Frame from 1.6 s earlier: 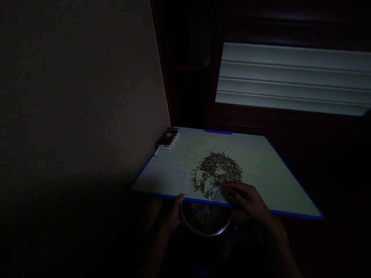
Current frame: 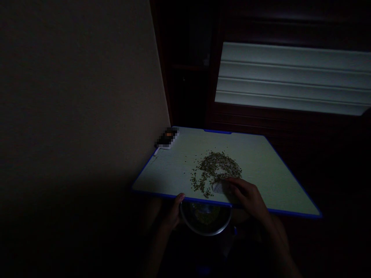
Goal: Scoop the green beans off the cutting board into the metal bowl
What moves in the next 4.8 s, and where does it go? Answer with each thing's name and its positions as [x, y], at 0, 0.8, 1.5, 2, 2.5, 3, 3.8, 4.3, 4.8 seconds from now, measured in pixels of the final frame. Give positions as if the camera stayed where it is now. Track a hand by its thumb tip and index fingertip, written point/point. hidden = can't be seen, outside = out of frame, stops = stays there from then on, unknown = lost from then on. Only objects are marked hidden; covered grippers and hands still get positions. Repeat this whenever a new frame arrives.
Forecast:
small clear plastic scoop: [219, 187] [219, 194] [217, 188] [219, 193] [219, 194] [217, 188] [219, 194] [218, 192] [217, 192]

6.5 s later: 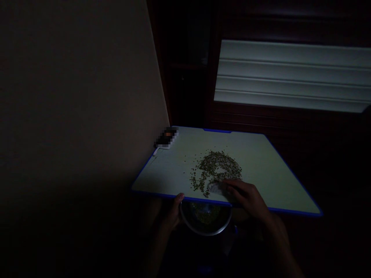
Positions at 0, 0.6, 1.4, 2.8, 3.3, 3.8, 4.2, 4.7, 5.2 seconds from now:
small clear plastic scoop: [216, 188] [215, 192] [217, 192] [217, 193] [217, 193] [216, 183] [233, 174] [216, 185] [211, 192]
right hand: [230, 189]/[223, 182] [229, 191]/[222, 185] [230, 190]/[222, 185] [230, 191]/[223, 185] [230, 190]/[223, 185] [228, 187]/[222, 180] [240, 178]/[238, 171] [230, 187]/[225, 181] [224, 191]/[222, 189]

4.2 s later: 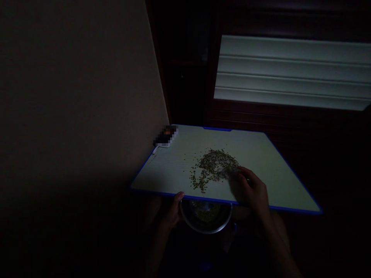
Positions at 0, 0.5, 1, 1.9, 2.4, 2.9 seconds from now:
small clear plastic scoop: [232, 172] [216, 183] [210, 191] [208, 173] [196, 175] [189, 169]
round metal bowl: [206, 213] [205, 213] [200, 212] [190, 211] [185, 210] [177, 211]
right hand: [240, 176]/[238, 169] [229, 185]/[224, 179] [223, 190]/[222, 188] [218, 176]/[217, 176] [205, 179]/[204, 181] [193, 173]/[195, 177]

